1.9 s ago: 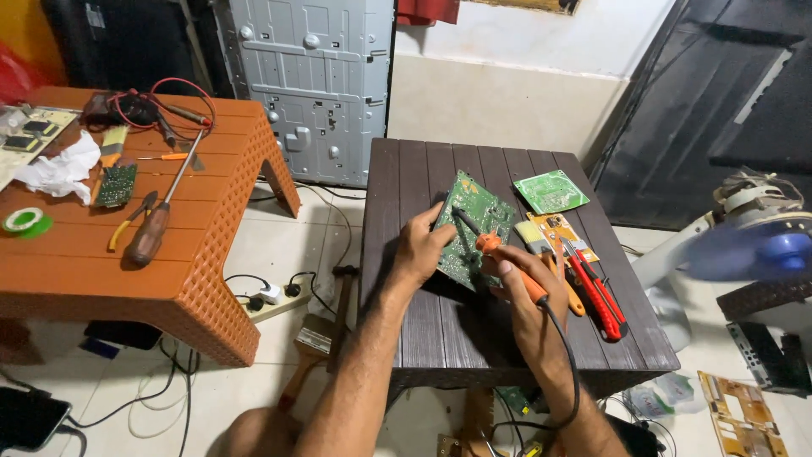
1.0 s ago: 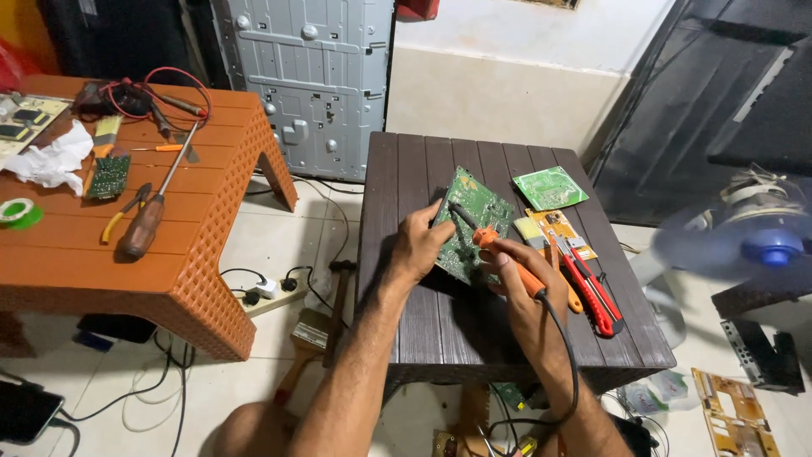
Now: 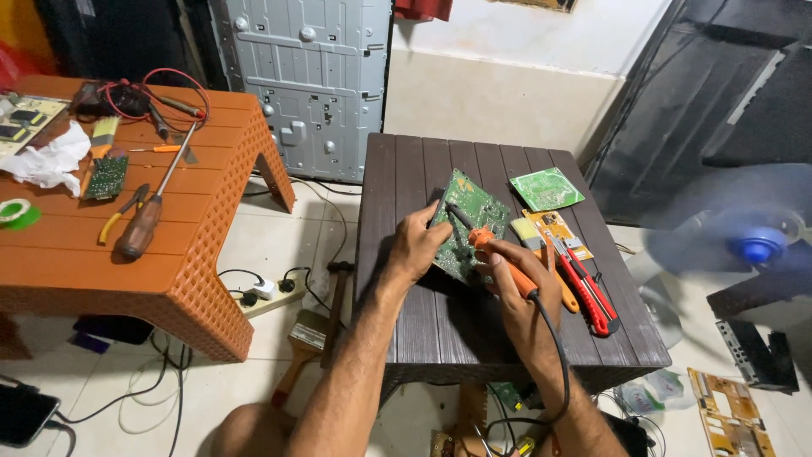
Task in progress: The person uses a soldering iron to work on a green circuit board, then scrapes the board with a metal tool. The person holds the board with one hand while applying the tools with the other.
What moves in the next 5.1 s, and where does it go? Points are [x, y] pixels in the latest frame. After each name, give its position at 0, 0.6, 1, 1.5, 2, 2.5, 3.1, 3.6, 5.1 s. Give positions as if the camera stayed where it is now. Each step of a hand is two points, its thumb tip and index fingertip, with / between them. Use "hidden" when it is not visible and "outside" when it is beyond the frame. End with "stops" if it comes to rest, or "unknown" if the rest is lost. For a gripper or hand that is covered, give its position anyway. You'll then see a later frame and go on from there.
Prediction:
large green circuit board: [469, 228] [470, 230] [470, 230] [469, 230] [470, 229] [470, 230] [469, 228] [466, 226] [471, 246]
orange soldering iron: [492, 249] [491, 249] [492, 250] [490, 249] [492, 248] [492, 249] [491, 249] [503, 242] [565, 178]
right hand: [494, 253]/[488, 239] [493, 252]/[487, 238] [493, 251]/[488, 238] [492, 252]/[486, 238] [494, 251]/[488, 238] [496, 251]/[488, 238] [494, 250]/[487, 238] [509, 244]/[502, 230] [588, 161]/[569, 169]

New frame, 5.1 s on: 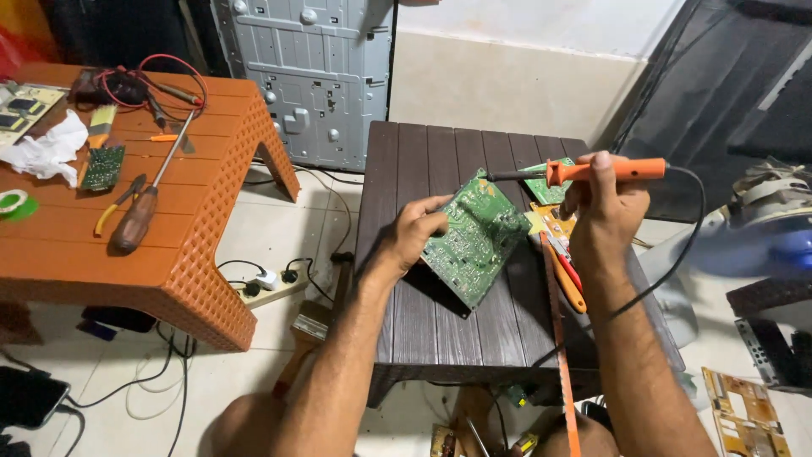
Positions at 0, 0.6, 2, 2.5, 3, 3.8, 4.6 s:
orange soldering iron: [575, 171] [549, 169] [545, 171] stops
right hand: [601, 153]/[580, 161] [565, 143]/[549, 159] [560, 146]/[544, 157] stops

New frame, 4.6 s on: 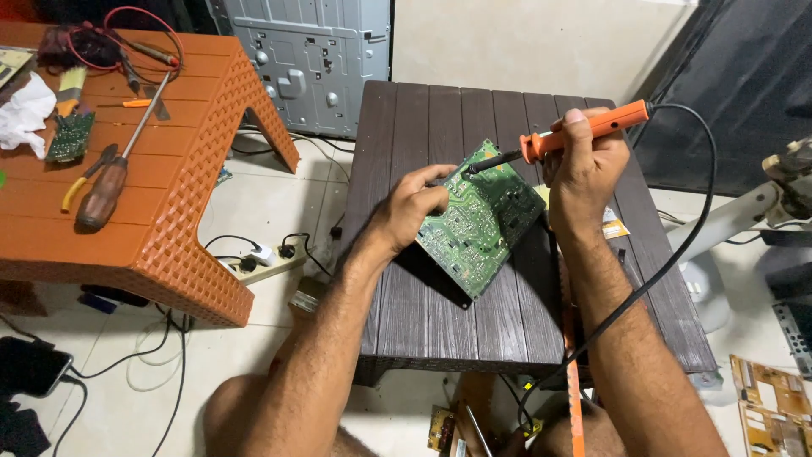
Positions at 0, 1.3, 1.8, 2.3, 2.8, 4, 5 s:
right hand: [574, 110]/[558, 124] [576, 119]/[560, 134] [573, 121]/[558, 134] [569, 119]/[556, 134] [571, 120]/[570, 137] [566, 123]/[562, 139] [556, 126]/[555, 146]

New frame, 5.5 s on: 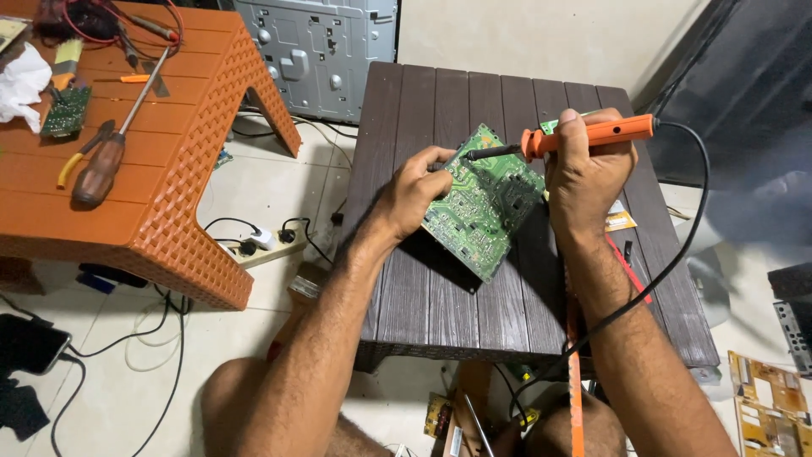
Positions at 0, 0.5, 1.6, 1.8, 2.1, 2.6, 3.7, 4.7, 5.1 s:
orange soldering iron: [560, 141] [559, 142] [553, 149] [551, 150] [551, 151] [554, 146] [538, 215] [515, 224] [513, 223]
right hand: [566, 111]/[566, 132] [564, 113]/[564, 135] [566, 122]/[561, 138] [565, 124]/[564, 139] [565, 124]/[563, 139] [563, 119]/[559, 135] [534, 212]/[527, 191] [507, 224]/[502, 206] [510, 220]/[504, 205]

